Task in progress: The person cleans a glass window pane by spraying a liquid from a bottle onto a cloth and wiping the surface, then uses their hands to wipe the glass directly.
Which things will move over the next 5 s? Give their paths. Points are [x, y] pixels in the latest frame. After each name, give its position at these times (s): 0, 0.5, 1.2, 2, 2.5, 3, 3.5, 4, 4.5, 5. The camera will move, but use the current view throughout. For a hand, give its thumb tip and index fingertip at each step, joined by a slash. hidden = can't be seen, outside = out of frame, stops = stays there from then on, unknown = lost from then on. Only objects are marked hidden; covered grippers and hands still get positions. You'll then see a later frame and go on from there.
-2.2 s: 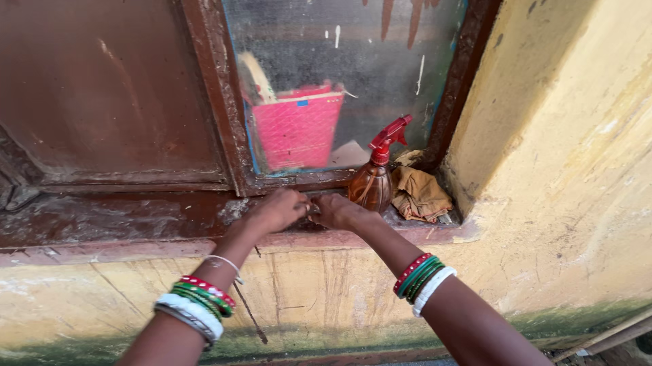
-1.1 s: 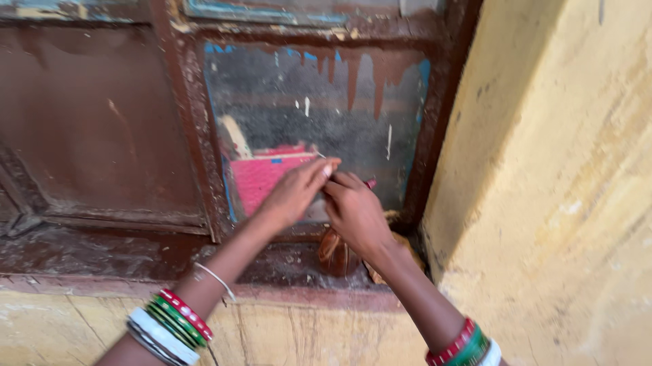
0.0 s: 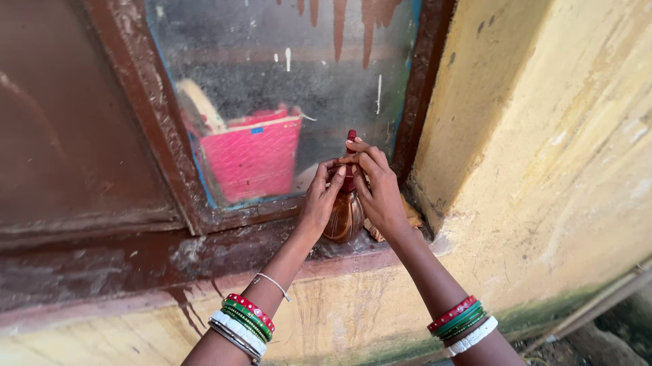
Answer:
amber spray bottle with red trigger: [345, 199] [346, 202] [373, 216] [366, 217] [370, 215] [331, 207] [286, 211] [286, 197] [295, 211] [295, 211]
tan cloth rag: [401, 217] [401, 217] [401, 217] [401, 217] [401, 217] [401, 217] [401, 217] [401, 217] [401, 217] [381, 215]
left hand: [342, 170]/[347, 166] [324, 188]/[324, 170] [345, 209]/[354, 184] [356, 183]/[355, 194] [350, 194]/[347, 186] [305, 207]/[303, 201] [250, 194]/[249, 182] [330, 153]/[334, 116] [355, 206]/[380, 176] [369, 201]/[364, 154]
right hand: [355, 168]/[348, 160] [335, 201]/[359, 144] [369, 185]/[374, 166] [362, 205]/[363, 184] [358, 205]/[358, 192] [313, 184]/[326, 171] [260, 196]/[291, 158] [293, 209]/[300, 176] [369, 232]/[370, 209] [371, 174]/[365, 169]

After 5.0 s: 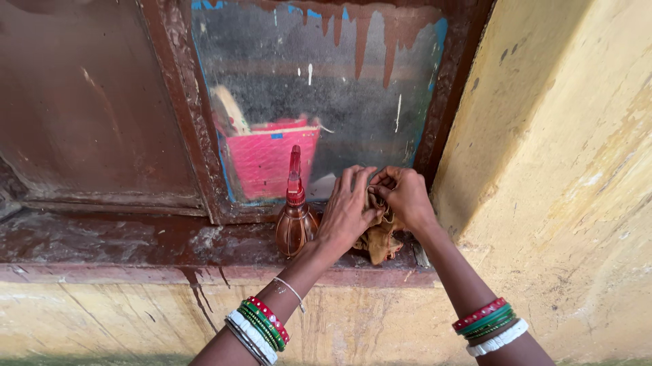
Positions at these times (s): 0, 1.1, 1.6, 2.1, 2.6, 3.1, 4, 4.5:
tan cloth rag: [379, 230] [371, 209] [362, 211] [371, 197] [380, 170] [391, 173] [378, 200] [383, 213]
left hand: [373, 214]/[372, 167] [359, 128]/[365, 135] [379, 151]/[357, 127] [365, 205]/[348, 182] [369, 147]/[363, 120] [401, 201]/[381, 162] [390, 216]/[382, 214] [378, 236]/[365, 228]
right hand: [380, 189]/[376, 182] [388, 164]/[385, 163] [387, 165]/[382, 135] [415, 163]/[406, 150] [377, 206]/[378, 162] [399, 171]/[393, 136] [402, 203]/[365, 164] [390, 213]/[380, 195]

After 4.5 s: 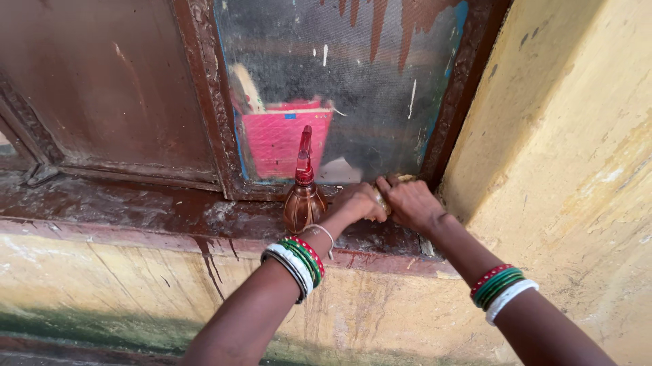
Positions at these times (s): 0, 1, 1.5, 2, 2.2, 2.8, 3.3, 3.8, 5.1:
tan cloth rag: [384, 198] [383, 223] [385, 209] [386, 217] [382, 216] [379, 221] [380, 202] [388, 211] [385, 220]
left hand: [380, 223]/[369, 214] [372, 222]/[370, 217] [384, 232]/[376, 223] [389, 237]/[370, 224] [377, 231]/[368, 227] [369, 223]/[363, 222] [378, 228]/[366, 226] [389, 233]/[378, 228] [368, 224]/[368, 223]
right hand: [395, 201]/[386, 183] [397, 225]/[399, 217] [398, 220]/[372, 194] [392, 218]/[391, 200] [397, 204]/[390, 199] [391, 227]/[392, 220] [397, 215]/[374, 186] [391, 207]/[383, 188] [397, 226]/[398, 222]

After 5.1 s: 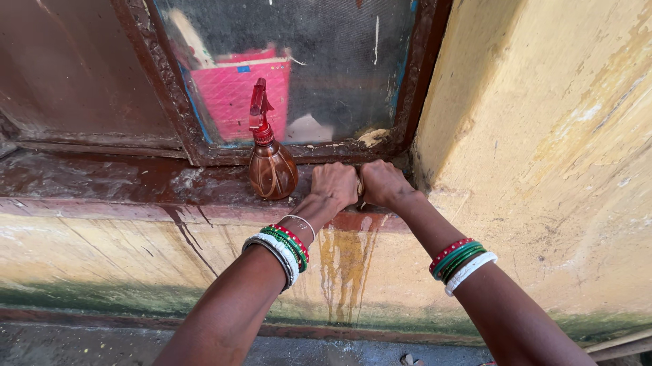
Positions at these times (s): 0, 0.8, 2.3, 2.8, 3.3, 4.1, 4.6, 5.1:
tan cloth rag: [360, 186] [355, 155] [358, 173] [361, 168] [364, 157] [374, 150] [367, 138] [363, 156]
left hand: [343, 191]/[342, 190] [361, 178]/[333, 158] [362, 165]/[337, 161] [343, 149]/[336, 158] [333, 128]/[331, 143] [335, 138]/[338, 145] [369, 124]/[364, 117] [342, 117]/[316, 105]
right hand: [371, 191]/[372, 187] [370, 171]/[372, 136] [366, 163]/[374, 148] [383, 156]/[383, 147] [402, 153]/[400, 148] [419, 108]/[408, 117] [396, 65]/[391, 61] [376, 115]/[386, 92]

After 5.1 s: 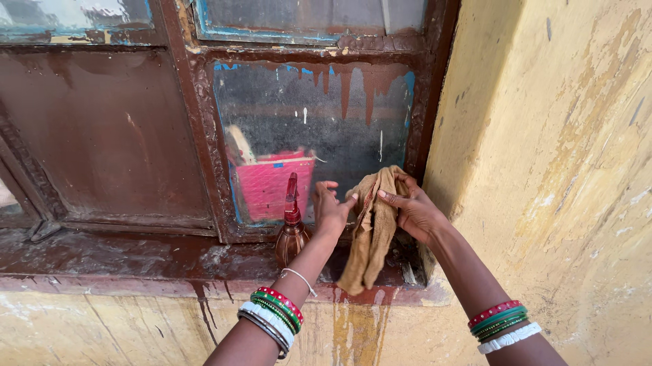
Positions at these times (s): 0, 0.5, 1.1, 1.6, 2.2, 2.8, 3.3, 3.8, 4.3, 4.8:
tan cloth rag: [373, 224] [373, 238] [364, 217] [370, 190] [371, 190] [371, 197] [376, 193] [365, 190] [367, 209] [389, 192]
left hand: [355, 194]/[335, 185] [351, 186]/[348, 195] [331, 175]/[316, 165] [327, 166]/[323, 148] [314, 143]/[308, 143] [359, 133]/[345, 132] [385, 156]/[361, 132] [371, 151]/[353, 138] [384, 172]/[361, 151] [365, 190]/[363, 195]
right hand: [383, 193]/[388, 176] [393, 195]/[391, 185] [399, 182]/[396, 180] [417, 162]/[429, 135] [426, 130]/[422, 133] [398, 130]/[407, 133] [388, 143]/[399, 134] [372, 204]/[385, 203] [364, 194]/[382, 169] [407, 160]/[405, 156]

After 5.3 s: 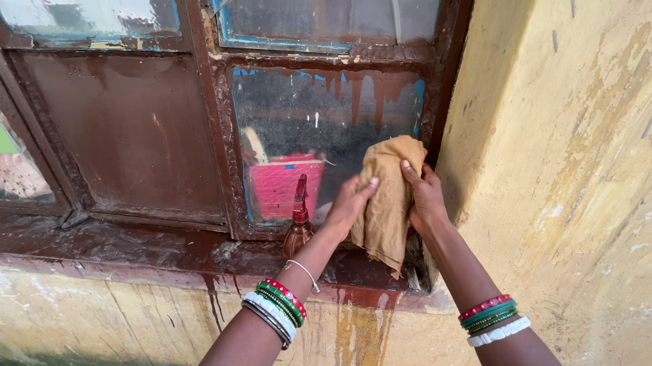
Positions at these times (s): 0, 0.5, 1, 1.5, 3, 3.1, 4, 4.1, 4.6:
amber spray bottle with red trigger: [301, 228] [301, 228] [301, 228] [308, 232] [306, 233] [305, 233] [307, 239] [307, 239] [297, 237]
tan cloth rag: [388, 201] [381, 230] [373, 225] [353, 212] [332, 256] [331, 255] [345, 231] [346, 219] [344, 163]
left hand: [378, 179]/[363, 174] [404, 180]/[396, 195] [293, 204]/[286, 188] [307, 226]/[303, 204] [280, 211]/[289, 230] [285, 209]/[291, 229] [316, 238]/[322, 206] [316, 239]/[321, 203] [302, 244]/[285, 195]
right hand: [409, 160]/[404, 161] [405, 193]/[398, 187] [399, 195]/[380, 192] [375, 177]/[364, 175] [314, 252]/[332, 215] [312, 251]/[326, 217] [346, 215]/[352, 205] [349, 205]/[355, 194] [341, 183]/[347, 147]

